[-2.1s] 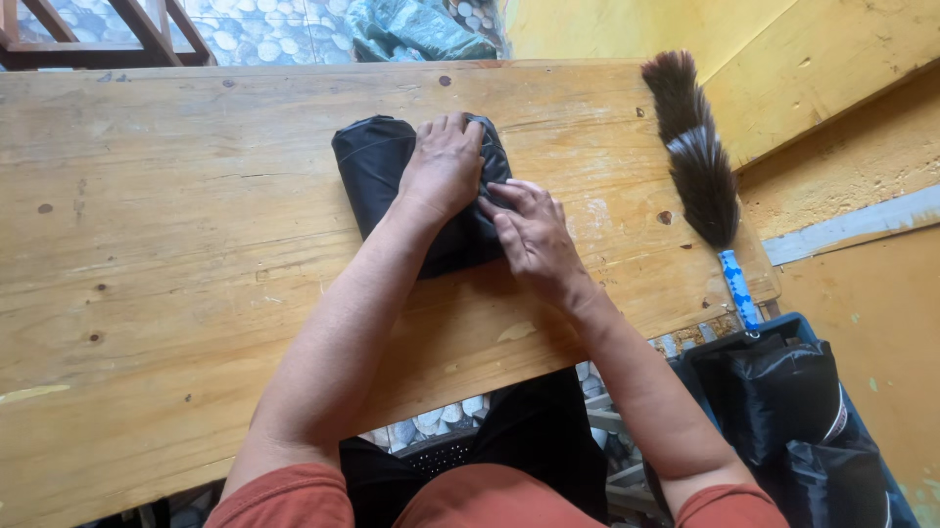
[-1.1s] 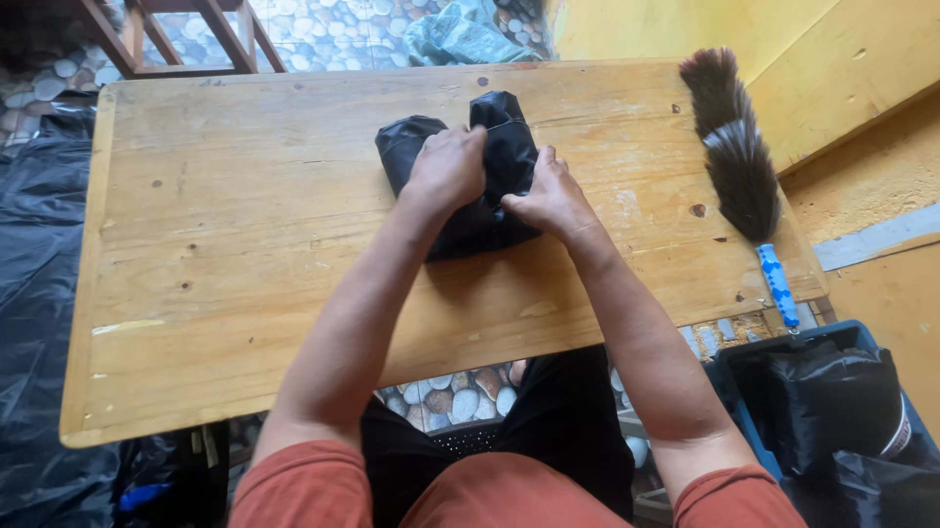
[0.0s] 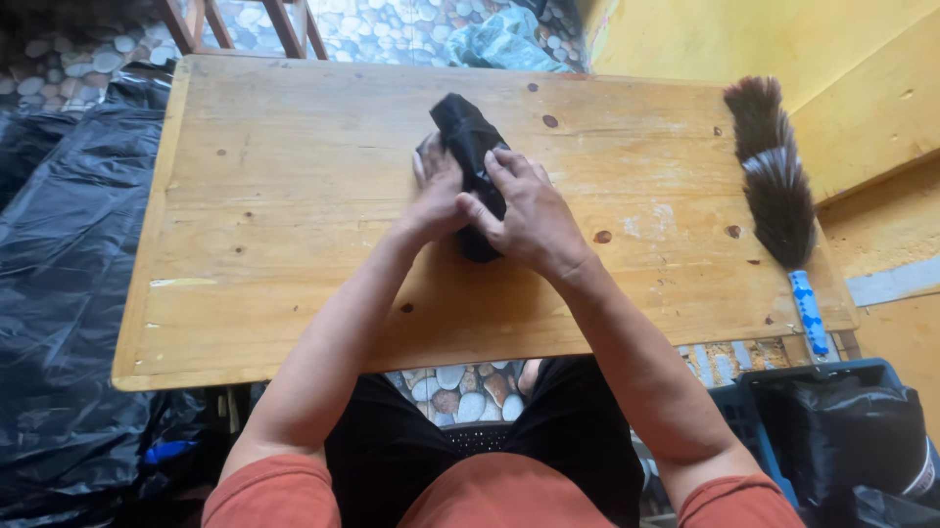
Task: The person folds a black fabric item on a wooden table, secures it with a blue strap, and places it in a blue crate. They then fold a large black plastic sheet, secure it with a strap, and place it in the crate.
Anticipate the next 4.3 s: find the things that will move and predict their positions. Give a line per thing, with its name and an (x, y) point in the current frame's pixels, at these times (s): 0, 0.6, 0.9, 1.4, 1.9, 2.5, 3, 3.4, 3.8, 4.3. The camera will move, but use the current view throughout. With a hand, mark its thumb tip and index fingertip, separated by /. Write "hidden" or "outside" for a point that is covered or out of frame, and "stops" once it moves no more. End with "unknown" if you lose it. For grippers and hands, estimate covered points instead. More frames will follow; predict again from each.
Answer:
folded black fabric bundle: (473, 173) (468, 176) (477, 180) (486, 160) (502, 156) (522, 193) (526, 203) (514, 208) stops
left hand: (484, 202)/(465, 146) (457, 140)/(399, 145) (467, 156)/(414, 175) (466, 129)/(444, 130) (457, 138)/(449, 129) (503, 170)/(449, 162) (496, 174)/(472, 193) (495, 169)/(461, 188) (550, 200)/(539, 160) (545, 208)/(530, 164)
right hand: (463, 201)/(484, 156) (474, 252)/(461, 182) (496, 254)/(481, 188) (498, 221)/(555, 156) (539, 189)/(544, 178) (589, 177)/(563, 193) (554, 186)/(578, 195) (534, 173)/(553, 190) (541, 179)/(561, 205) (548, 136)/(554, 94)

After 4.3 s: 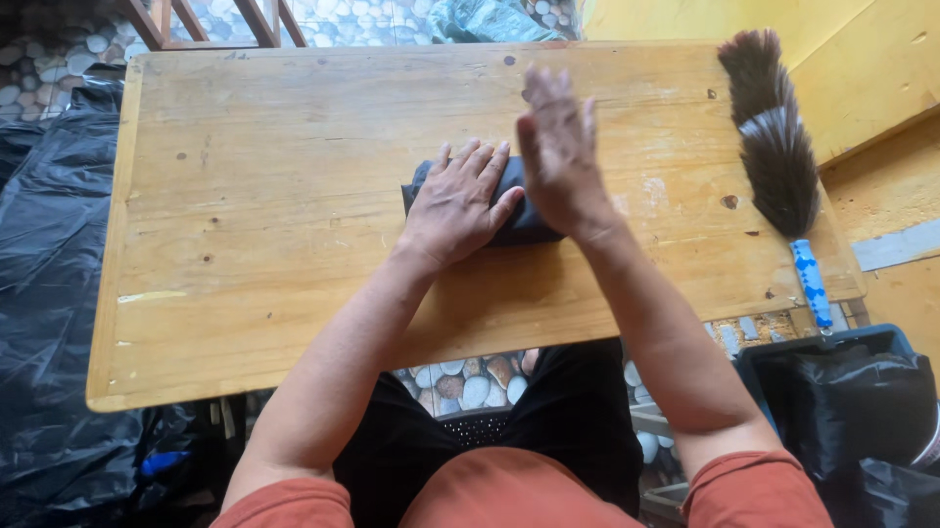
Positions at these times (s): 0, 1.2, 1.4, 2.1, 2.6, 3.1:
folded black fabric bundle: (492, 201) (494, 207) (487, 205) (489, 209) (468, 213) (474, 219)
left hand: (523, 194)/(507, 147) (506, 229)/(483, 146) (507, 238)/(489, 174) (513, 193)/(479, 179) (477, 203)/(449, 186) (433, 186)/(420, 177)
right hand: (516, 118)/(522, 71) (509, 178)/(549, 169) (501, 182)/(537, 139) (501, 123)/(503, 152) (479, 130)/(483, 155) (440, 142)/(470, 165)

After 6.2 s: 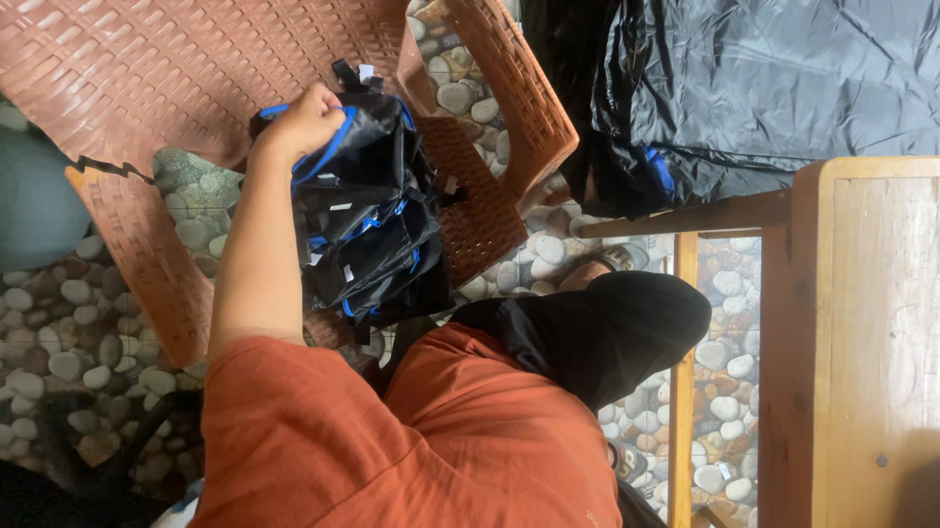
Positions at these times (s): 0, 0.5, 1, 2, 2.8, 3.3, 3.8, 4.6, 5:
black pouch with blue zipper: (350, 139) (369, 88) (865, 65) outside outside outside outside outside outside
left hand: (338, 112)/(337, 110) outside/(330, 24) outside outside outside outside outside outside outside

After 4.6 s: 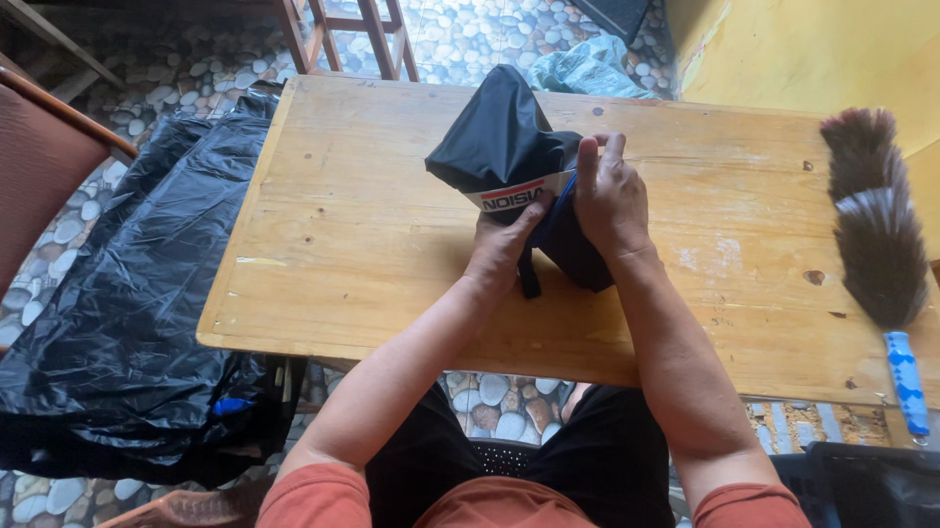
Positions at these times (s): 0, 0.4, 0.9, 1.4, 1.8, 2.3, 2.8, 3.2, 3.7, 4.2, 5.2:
folded black fabric bundle: (573, 242) (528, 197) (535, 176) (547, 177) (539, 171) hidden hidden hidden hidden hidden hidden
black pouch with blue zipper: (504, 150) (443, 122) (444, 113) (471, 127) (465, 129) (472, 133) (470, 141) (473, 143) (473, 148) (531, 173) (519, 249)
left hand: (554, 191)/(531, 194) (484, 154)/(467, 151) (493, 155)/(478, 156) (520, 163)/(507, 177) (497, 163)/(487, 172) (513, 169)/(499, 176) (510, 170)/(501, 174) (517, 184)/(514, 192) (520, 184)/(512, 190) (560, 268)/(548, 272) (524, 232)/(505, 199)
right hand: (593, 138)/(595, 143) (531, 205)/(570, 129) (519, 184)/(536, 152) (523, 189)/(536, 158) (526, 180)/(522, 161) (533, 174)/(532, 163) (543, 165)/(546, 164) (524, 168)/(533, 163) (556, 164)/(541, 170) (571, 159)/(582, 147) (530, 251)/(519, 213)

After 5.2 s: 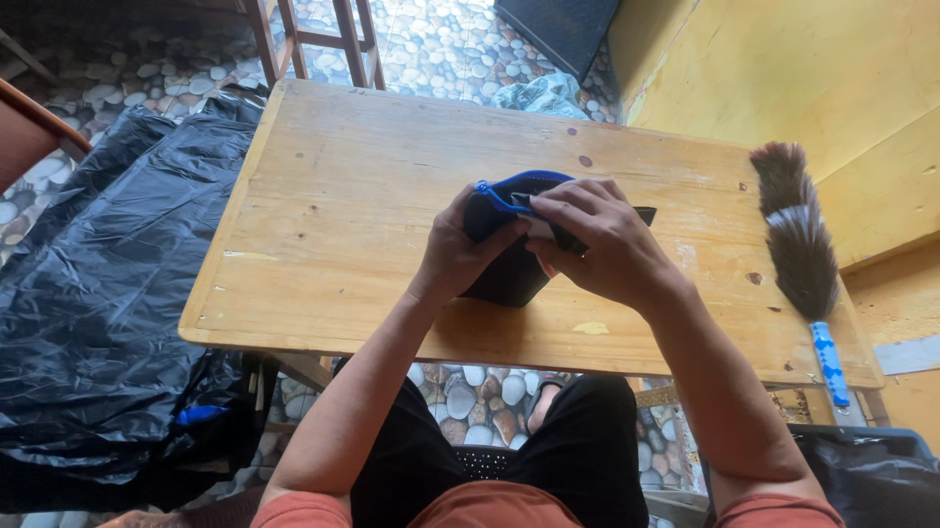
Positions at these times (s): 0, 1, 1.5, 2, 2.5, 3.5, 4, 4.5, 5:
black pouch with blue zipper: (521, 242) (507, 252) (509, 254) (508, 253) (519, 265) (523, 268) (523, 266) (514, 252) (504, 246)
left hand: (524, 227)/(507, 198) (512, 216)/(493, 195) (513, 222)/(495, 202) (495, 210)/(495, 196) (512, 212)/(509, 203) (499, 218)/(502, 214) (488, 207)/(501, 208) (473, 191)/(485, 197) (451, 193)/(461, 192)
right hand: (533, 242)/(528, 206) (538, 254)/(542, 213) (530, 237)/(548, 227) (538, 231)/(552, 227) (494, 244)/(504, 182) (484, 191)/(497, 188) (510, 182)/(526, 195) (540, 190)/(549, 195) (514, 244)/(525, 221)

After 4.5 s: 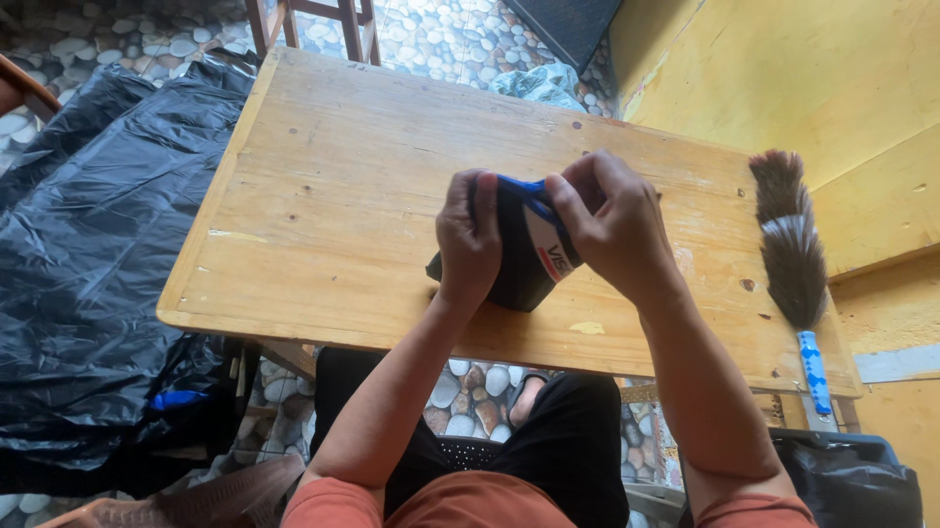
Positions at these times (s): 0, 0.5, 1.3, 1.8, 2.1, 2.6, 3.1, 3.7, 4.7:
black pouch with blue zipper: (523, 246) (514, 240) (509, 243) (497, 244) (505, 244) (509, 244) (500, 247) stops
left hand: (485, 180)/(496, 188) (462, 182)/(471, 180) (452, 183)/(469, 186) (511, 248)/(510, 183) (523, 230)/(516, 192) (523, 228)/(514, 198) (513, 234)/(508, 201) (518, 238)/(514, 205) (513, 240)/(514, 213)
right hand: (556, 184)/(564, 190) (525, 239)/(536, 215) (529, 232)/(538, 220) (522, 231)/(533, 222) (535, 232)/(536, 216) (552, 221)/(561, 216) (510, 227)/(515, 204) (513, 228)/(519, 221) (498, 223)/(510, 207)

